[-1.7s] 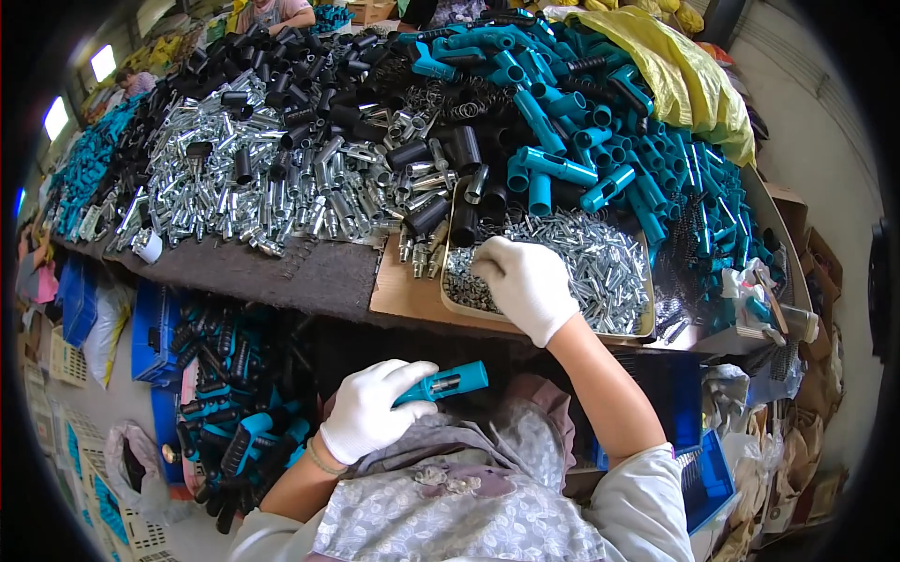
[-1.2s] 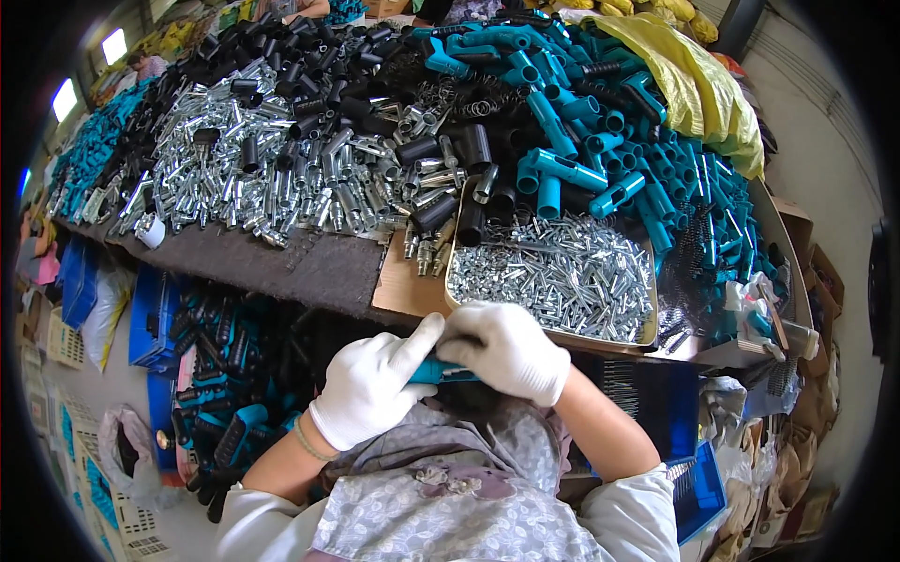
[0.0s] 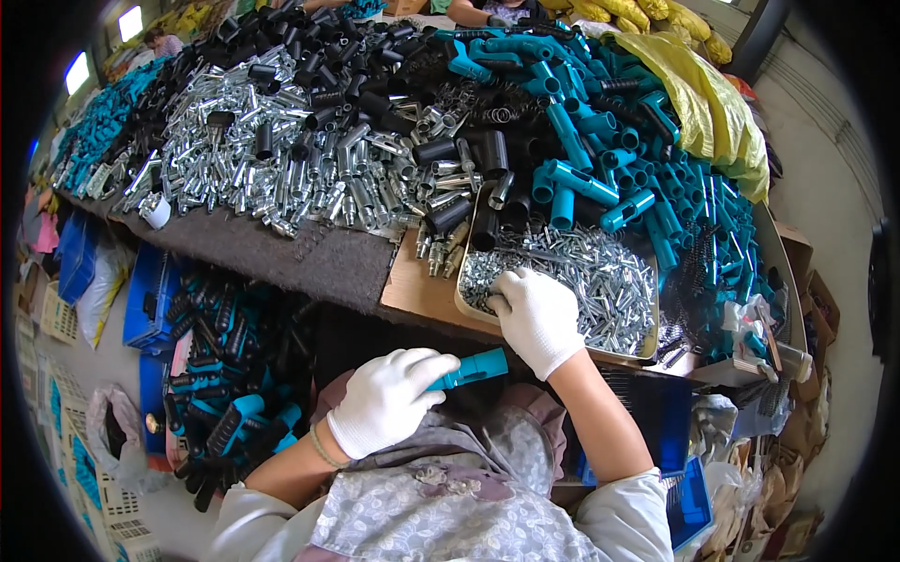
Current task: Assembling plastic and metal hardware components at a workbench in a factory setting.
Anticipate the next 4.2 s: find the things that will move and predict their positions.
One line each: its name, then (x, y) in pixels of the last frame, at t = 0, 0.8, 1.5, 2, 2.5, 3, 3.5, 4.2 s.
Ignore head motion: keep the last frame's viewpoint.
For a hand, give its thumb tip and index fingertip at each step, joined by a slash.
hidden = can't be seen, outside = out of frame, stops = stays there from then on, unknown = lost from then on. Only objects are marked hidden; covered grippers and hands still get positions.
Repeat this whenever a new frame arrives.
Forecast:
teal tube housing with metal barrel: (464, 371) (446, 336) (452, 326) (441, 328) (380, 325) (446, 374) (475, 403) (511, 410)
black plastic grip sleeve: (449, 214) (449, 214) (449, 214) (449, 214) (438, 216) (489, 319) (486, 392) (521, 408)
left hand: (440, 395)/(453, 358) (429, 362)/(433, 336) (433, 365)/(438, 327) (419, 368)/(426, 329) (363, 336)/(386, 317) (427, 382)/(447, 362) (488, 416)/(486, 369) (535, 446)/(515, 389)
right hand: (496, 299)/(504, 291) (532, 283)/(532, 273) (452, 349)/(465, 338) (414, 341)/(418, 328) (456, 219)/(443, 201) (495, 327)/(485, 276) (498, 399)/(504, 369) (674, 371)/(673, 359)

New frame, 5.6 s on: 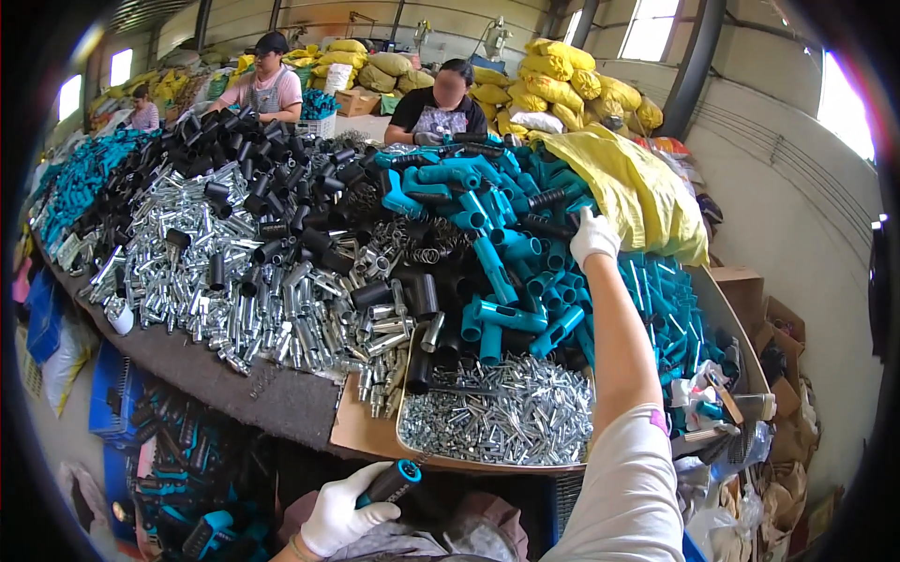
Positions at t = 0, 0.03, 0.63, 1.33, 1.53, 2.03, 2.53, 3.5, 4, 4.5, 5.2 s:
teal tube housing with metal barrel: (382, 488) (382, 488) (388, 510) (374, 553) (378, 537) (378, 551) (343, 509) (367, 544) (353, 512) (357, 509) (385, 496)
black plastic grip sleeve: (390, 482) (389, 482) (406, 506) (401, 555) (403, 540) (405, 552) (360, 506) (388, 545) (370, 510) (375, 506) (408, 536)
teal pistol-grip handle: (581, 211) (582, 212) (513, 499) (488, 497) (467, 528) (496, 532) (413, 496) (458, 536) (437, 496) (459, 485) (445, 559)
left hand: (408, 514)/(387, 465) (407, 514)/(386, 466) (410, 532)/(400, 480) outside/(406, 537) outside/(406, 530) outside/(383, 533) (368, 521)/(356, 503) (359, 534)/(365, 524) (367, 526)/(359, 514) (381, 527)/(375, 514) (269, 398)/(272, 385)
right hand: (576, 232)/(584, 211) (577, 234)/(585, 213) (519, 490)/(494, 471) (477, 550)/(441, 560) (465, 540)/(437, 524) (540, 477)/(501, 441) (453, 546)/(434, 524) (450, 502)/(444, 504) (449, 552)/(470, 508) (523, 486)/(491, 458) (390, 522)/(381, 507)

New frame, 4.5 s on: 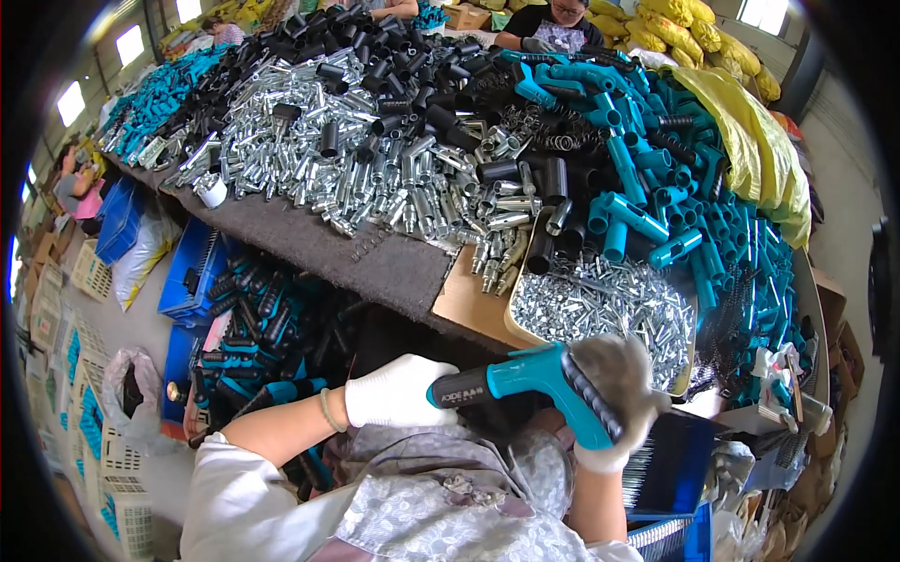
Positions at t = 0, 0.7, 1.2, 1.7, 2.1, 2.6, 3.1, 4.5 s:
teal tube housing with metal barrel: (436, 393) (471, 384) (467, 402) (488, 409) (495, 416) (493, 420) (458, 407) (476, 420)
black plastic grip sleeve: (461, 389) (490, 429) hidden hidden hidden hidden hidden hidden
teal pistol-grip handle: (560, 379) (511, 467) (519, 488) (569, 439) (562, 434) (567, 436) (563, 443) (570, 447)
metal nozzle fitting: hidden hidden (326, 239) (429, 353) (434, 358) (425, 378) (403, 370) (433, 390)
left hand: (456, 418)/(453, 402) (371, 258)/(378, 245) (343, 249)/(341, 244) (436, 361)/(432, 345) (447, 391)/(450, 347) (440, 404)/(449, 364) (404, 379)/(407, 358) (435, 410)/(458, 400)
right hand: (627, 391)/(598, 356) (470, 412)/(460, 397) (458, 418)/(460, 367) (472, 418)/(478, 375) (474, 424)/(472, 393) (474, 433)/(470, 402) (456, 426)/(452, 402) (471, 430)/(462, 402)

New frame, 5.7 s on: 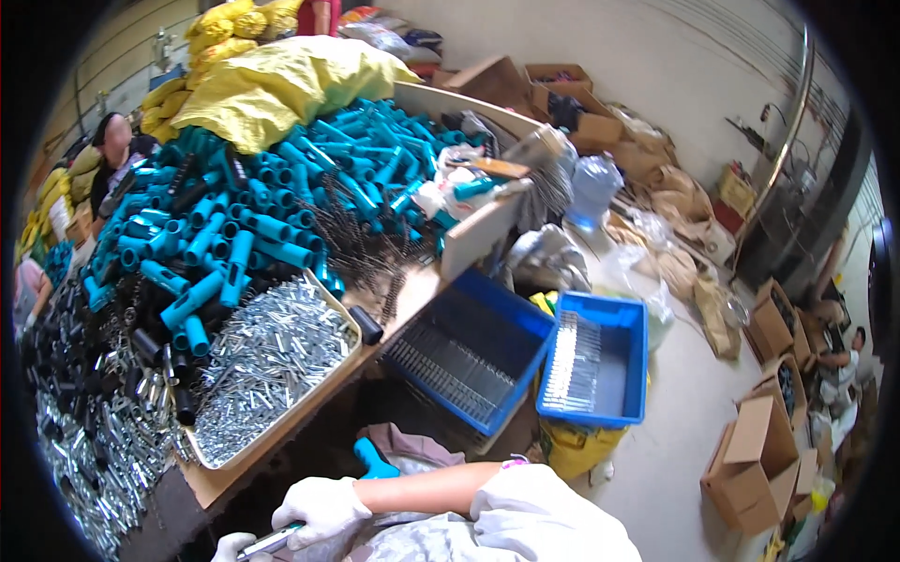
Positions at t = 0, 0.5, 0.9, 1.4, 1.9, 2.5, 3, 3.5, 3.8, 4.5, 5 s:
teal tube housing with metal barrel: (288, 531) (285, 487) (341, 487) (330, 486) (370, 483) (373, 479) hidden hidden hidden hidden hidden
black plastic grip sleeve: hidden (282, 526) (329, 518) (334, 499) hidden hidden hidden hidden hidden hidden hidden
teal pistol-grip handle: (373, 461) (262, 522) (177, 554) (206, 532) (275, 524) (287, 521) (274, 536) (260, 551) (252, 561) hidden hidden
metal nozzle fitting: (247, 552) (301, 412) (365, 440) hidden hidden hidden hidden hidden hidden hidden hidden
left hand: (264, 551)/(249, 534) outside/(254, 519) outside/(287, 530) (324, 540)/(303, 514) (358, 515)/(333, 497) (362, 510)/(338, 493) (369, 499)/(367, 502) (366, 492)/(366, 494) (312, 536)/(302, 529) outside outside
right hand: (299, 545)/(287, 533) (297, 403)/(276, 411) (361, 398)/(347, 418) (325, 452)/(321, 455) (356, 517)/(353, 517) (336, 511)/(335, 510) (332, 480)/(331, 472) (328, 470)/(325, 465) (335, 431)/(331, 434) (350, 438)/(348, 444) (349, 456)/(346, 461)

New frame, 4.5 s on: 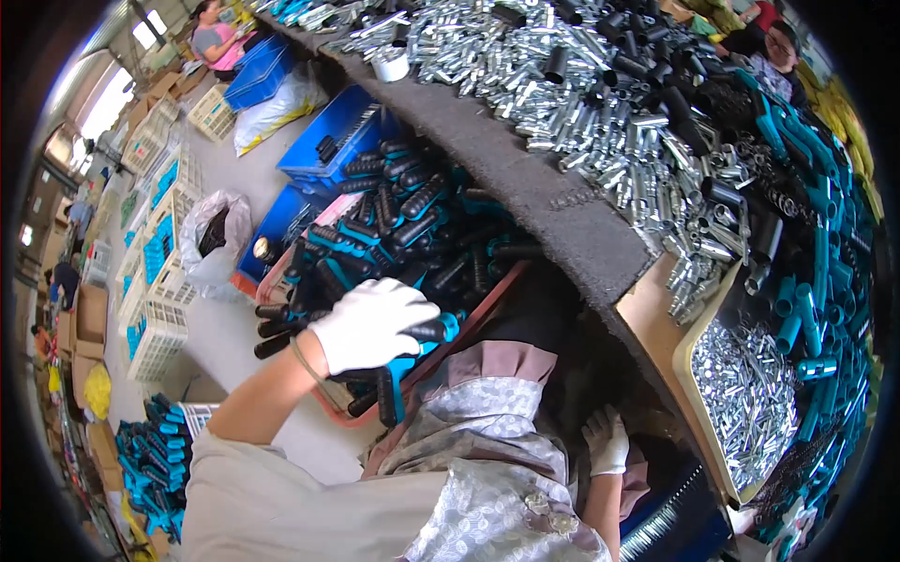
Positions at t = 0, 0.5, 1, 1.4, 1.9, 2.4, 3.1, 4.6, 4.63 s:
teal pistol-grip handle: (419, 337) (437, 341) stops
slotted metal barrel: hidden hidden hidden hidden (766, 224) (682, 346) (637, 322) (594, 465) (587, 467)
narrow metal insert tube: hidden hidden hidden hidden hidden (638, 186) (600, 298) hidden hidden
left hand: (410, 344)/(424, 308) (435, 377)/(435, 347) (623, 300)/(634, 271) (637, 195)/(642, 198) (621, 191)/(638, 193) (625, 185)/(637, 189) (587, 320)/(619, 298) (582, 479)/(608, 464) (579, 489)/(608, 476)
right hand: (618, 414)/(607, 404) (602, 413)/(593, 403) (606, 402)/(596, 385) (744, 290)/(748, 284) (779, 245)/(775, 232) (712, 403)/(711, 378) (695, 379)/(690, 358) (602, 475)/(596, 451) (596, 474)/(590, 450)

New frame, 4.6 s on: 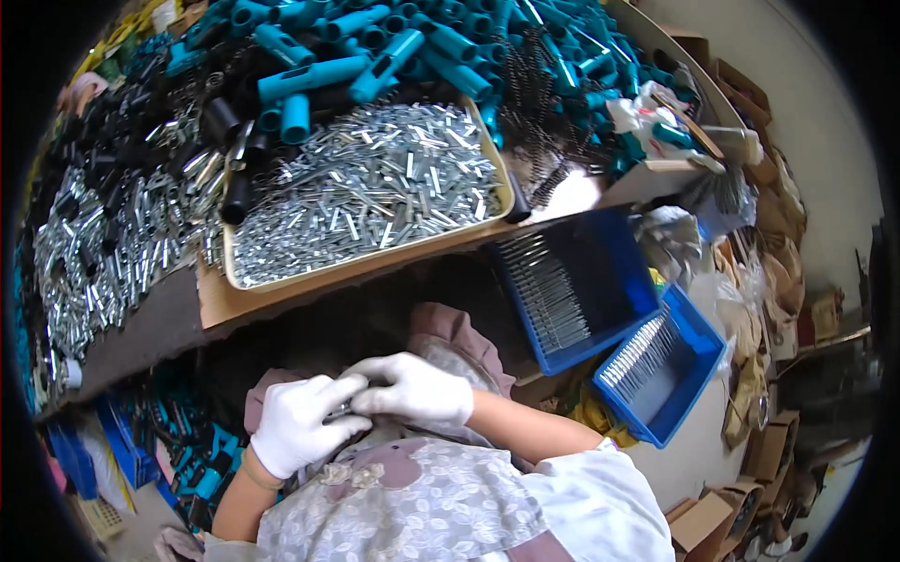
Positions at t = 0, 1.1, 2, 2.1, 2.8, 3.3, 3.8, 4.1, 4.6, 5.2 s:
slotted metal barrel: (345, 406) (386, 375) (242, 335) (250, 337) (268, 372) (303, 388) (314, 385) (320, 386) (320, 377) (330, 361)
narrow metal insert tube: hidden hidden (235, 380) (240, 380) (241, 409) (271, 420) (282, 418) (286, 417) (292, 406) (303, 389)
short wire coil spring: hidden hidden (245, 348) (253, 350) (288, 346) (322, 365) (331, 363) hidden hidden hidden
thin metal firing pin rod: hidden hidden (302, 363) (309, 365) (360, 297) (345, 343) (354, 348) (354, 357) hidden hidden
left hand: (367, 421)/(361, 390) (389, 388)/(384, 360) (254, 373)/(238, 338) (258, 375)/(242, 339) (274, 404)/(248, 367) (302, 421)/(281, 379) (312, 416)/(295, 375) (318, 415)/(304, 377) (326, 403)/(310, 365) (323, 388)/(312, 363)
right hand: (355, 401)/(343, 389) (551, 306)/(555, 296) (310, 372)/(298, 357) (315, 375)/(303, 359) (390, 292)/(391, 286) (343, 359)/(341, 348) (346, 373)/(343, 356) (343, 382)/(345, 352) (337, 339)/(311, 335) (346, 327)/(327, 316)

